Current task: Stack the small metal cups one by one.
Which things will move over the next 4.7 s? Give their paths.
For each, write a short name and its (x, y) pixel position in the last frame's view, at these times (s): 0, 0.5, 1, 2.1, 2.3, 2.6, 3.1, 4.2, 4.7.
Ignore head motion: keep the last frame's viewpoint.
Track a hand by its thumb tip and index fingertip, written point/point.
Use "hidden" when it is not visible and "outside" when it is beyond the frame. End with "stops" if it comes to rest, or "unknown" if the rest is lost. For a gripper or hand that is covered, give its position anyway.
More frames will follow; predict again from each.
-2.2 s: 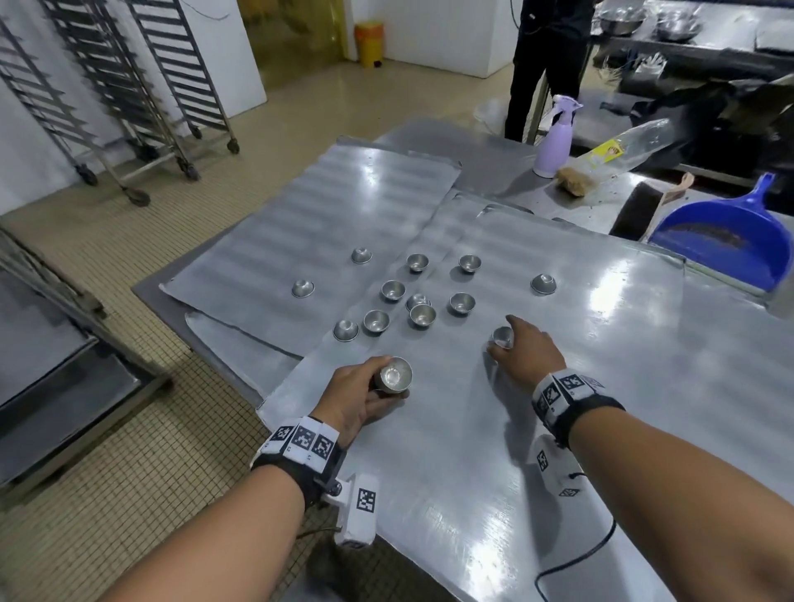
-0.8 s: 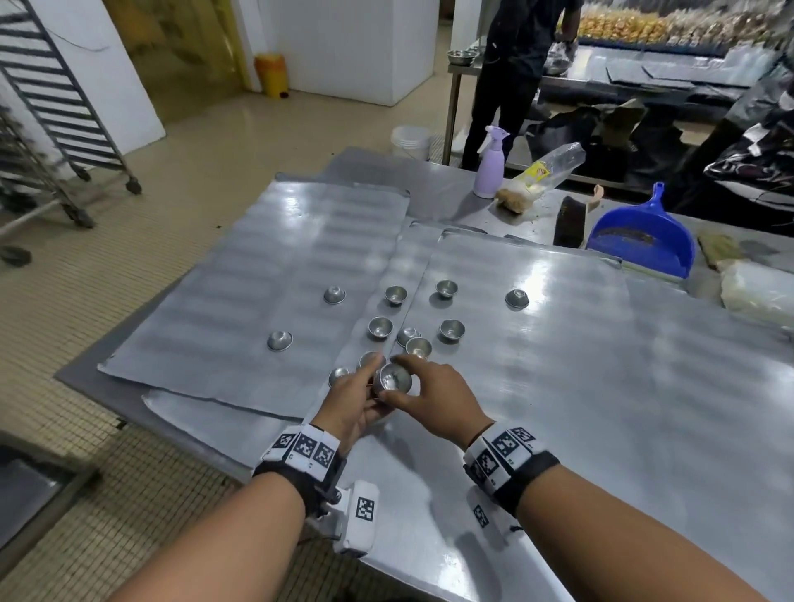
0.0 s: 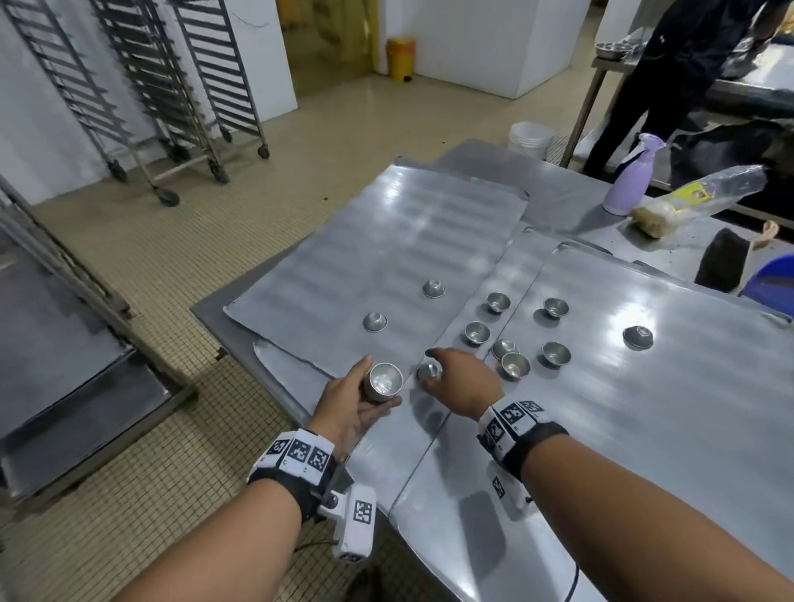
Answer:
stack of small metal cups: (383, 381) (372, 380) (376, 382) (399, 388) (402, 388) (408, 393) (431, 391) (434, 397) (426, 397)
small metal cup: (428, 370) (427, 374) (431, 384) (412, 378) (415, 381) (413, 389) hidden hidden hidden
left hand: (374, 359)/(383, 379) (359, 353)/(374, 377) (368, 357)/(377, 377) (383, 351)/(409, 380) (392, 348)/(418, 378) (407, 360)/(422, 386) (428, 375)/(436, 384) (429, 378)/(434, 390) (424, 380)/(429, 385)
right hand: (424, 373)/(428, 359) (430, 378)/(428, 367) (424, 389)/(430, 379) (400, 389)/(413, 359) (402, 392)/(416, 361) (427, 378)/(434, 358) (504, 366)/(519, 349) (509, 376)/(509, 377) (502, 381)/(511, 383)

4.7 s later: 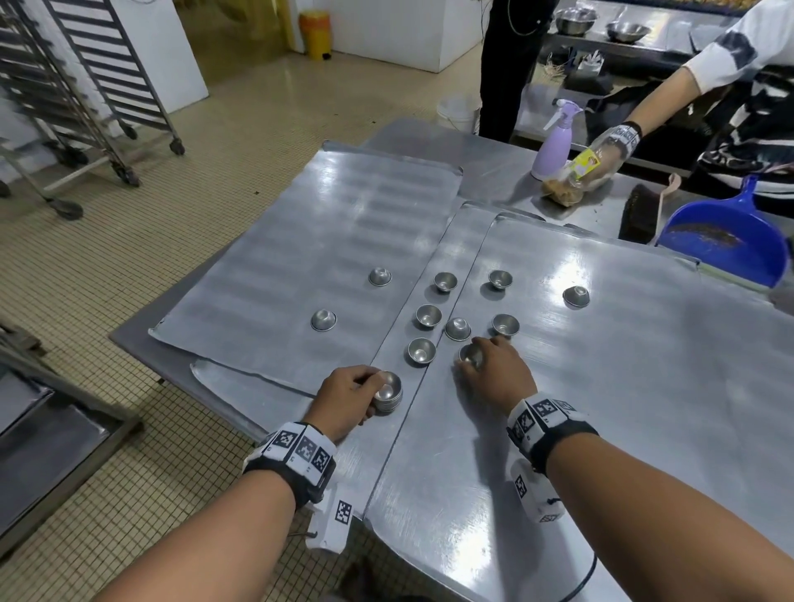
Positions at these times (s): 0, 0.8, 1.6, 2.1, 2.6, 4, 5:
small metal cup: (421, 351) (421, 348) (390, 324) (363, 322) (328, 320) (264, 327) (274, 330)
small metal cup: (470, 355) (497, 376) (472, 369) (463, 361) (359, 303) hidden hidden
left hand: (381, 374)/(387, 378) (423, 335)/(420, 331) (387, 328)/(398, 329) (362, 310)/(370, 316) (327, 309)/(334, 316) (260, 319)/(275, 328) (272, 320)/(286, 329)
right hand: (458, 361)/(467, 361) (491, 380)/(499, 369) (459, 373)/(470, 369) (447, 361)/(463, 357) (345, 314)/(361, 286) (319, 320)/(316, 316) (328, 330)/(329, 306)

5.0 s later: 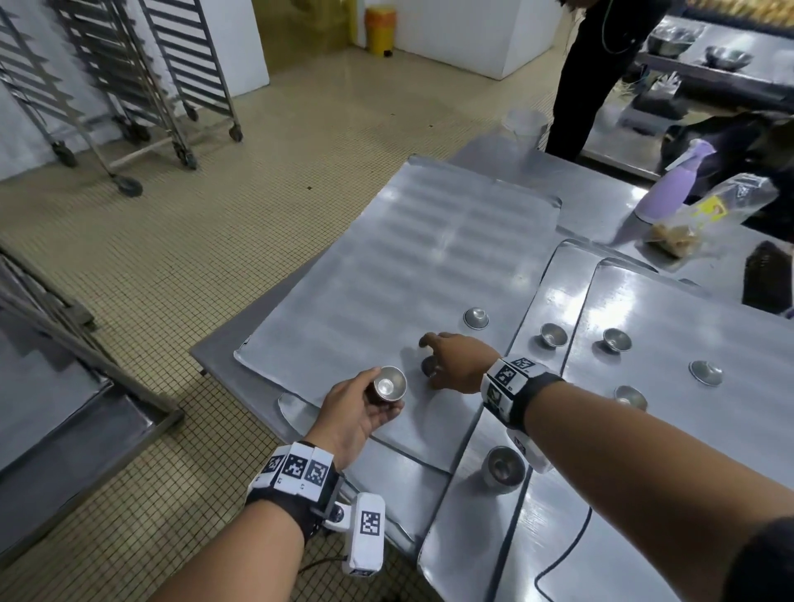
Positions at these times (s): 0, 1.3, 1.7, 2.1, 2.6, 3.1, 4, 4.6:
small metal cup: (387, 385) (670, 533) (638, 459) (629, 458) (622, 461) (719, 515) (610, 450) (555, 408)
small metal cup: (630, 398) (630, 398) (630, 398) (629, 399) (673, 439) (758, 505) hidden hidden
left hand: (380, 369)/(390, 378) (673, 513)/(674, 520) (641, 437)/(639, 449) (632, 441)/(633, 453) (629, 440)/(625, 449) (702, 470)/(713, 509) (602, 426)/(601, 438) (547, 379)/(553, 407)
right hand: (428, 379)/(426, 349) (730, 533)/(708, 491) (689, 434)/(683, 413) (636, 404)/(636, 370) (679, 447)/(674, 451) (763, 521)/(755, 479) (672, 437)/(657, 418) (579, 401)/(575, 395)

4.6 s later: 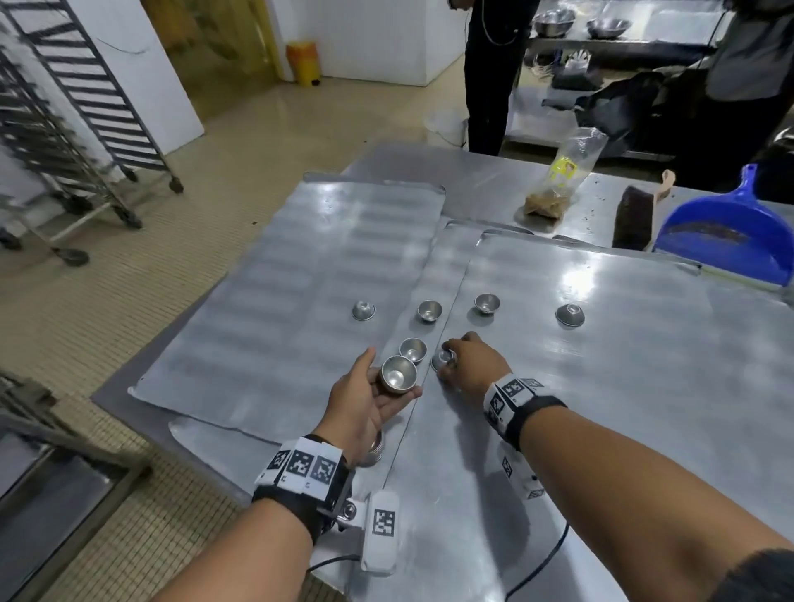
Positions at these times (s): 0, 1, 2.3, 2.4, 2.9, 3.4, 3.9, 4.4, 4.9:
small metal cup: (397, 374) (471, 421) (432, 379) (407, 366) (330, 351) (342, 353) (348, 357) (335, 362) (306, 335)
small metal cup: (444, 356) (550, 426) hidden hidden hidden hidden hidden hidden hidden
small metal cup: (413, 350) (413, 350) (413, 350) (413, 350) (411, 348) (410, 343) (353, 351) hidden hidden
left hand: (379, 348)/(401, 373) (468, 399)/(476, 415) (409, 350)/(437, 373) (383, 335)/(411, 366) (319, 335)/(336, 350) (330, 333)/(345, 348) (328, 330)/(355, 348) (321, 346)/(338, 360) (296, 320)/(311, 332)
right hand: (445, 364)/(447, 360) (544, 435)/(542, 403) (455, 367)/(463, 353) (451, 350)/(457, 345) (411, 347)/(411, 325) (401, 351)/(411, 345) (336, 369)/(347, 330) (357, 334)/(374, 319) (363, 314)/(371, 305)

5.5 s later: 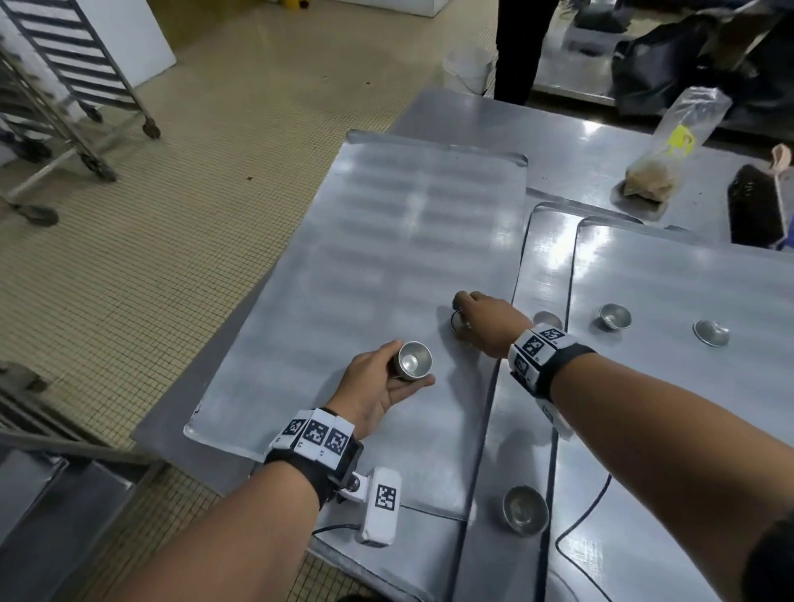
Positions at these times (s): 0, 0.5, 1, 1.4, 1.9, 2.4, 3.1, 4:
small metal cup: (412, 361) (428, 361) (467, 350) (518, 364) (501, 354) (494, 351) (616, 399) (603, 335)
small metal cup: (459, 320) (474, 343) (507, 330) (525, 359) hidden hidden hidden hidden
small metal cup: (547, 321) (547, 321) (547, 321) (547, 321) (547, 321) (550, 328) (636, 398) hidden
left hand: (403, 340)/(417, 354) (419, 339)/(431, 352) (458, 328)/(473, 344) (500, 336)/(526, 359) (489, 326)/(503, 353) (481, 324)/(493, 347) (607, 383)/(620, 388) (598, 319)/(594, 333)
right hand: (461, 322)/(462, 309) (476, 352)/(482, 344) (492, 350)/(500, 314) (511, 384)/(519, 333) (554, 334)/(567, 308) (537, 333)/(540, 328) (633, 418)/(633, 365) (637, 324)/(645, 297)

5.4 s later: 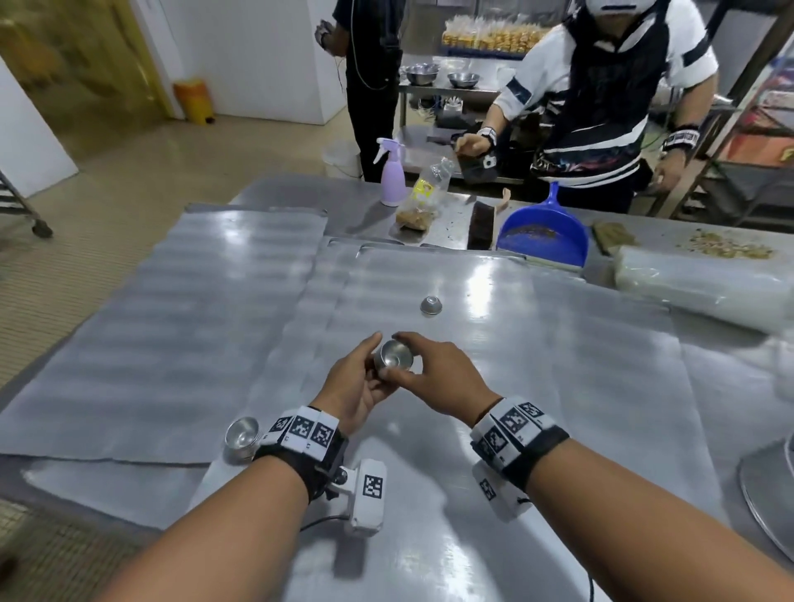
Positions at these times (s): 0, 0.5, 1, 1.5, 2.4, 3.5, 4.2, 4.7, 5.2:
stack of small metal cups: (242, 438) (242, 438) (242, 438) (242, 438) (242, 438) hidden (253, 432) (366, 444) (666, 600)
small metal cup: (391, 360) (381, 344) (374, 341) (392, 352) (438, 385) (317, 395) (341, 430) (441, 466) outside
small metal cup: (431, 305) (431, 305) (429, 306) (451, 342) (443, 380) hidden hidden hidden hidden
left hand: (382, 336)/(397, 353) (377, 329)/(384, 342) (367, 326)/(375, 340) (386, 336)/(394, 349) (416, 356)/(442, 387) (266, 366)/(302, 399) (259, 456)/(262, 430) (381, 477)/(378, 437) outside/(677, 595)
right hand: (384, 369)/(394, 335) (438, 320)/(442, 316) (431, 314)/(432, 302) (449, 343)/(453, 349) (428, 401)/(437, 364) (299, 423)/(309, 386) (326, 453)/(338, 426) (415, 487)/(430, 454) outside

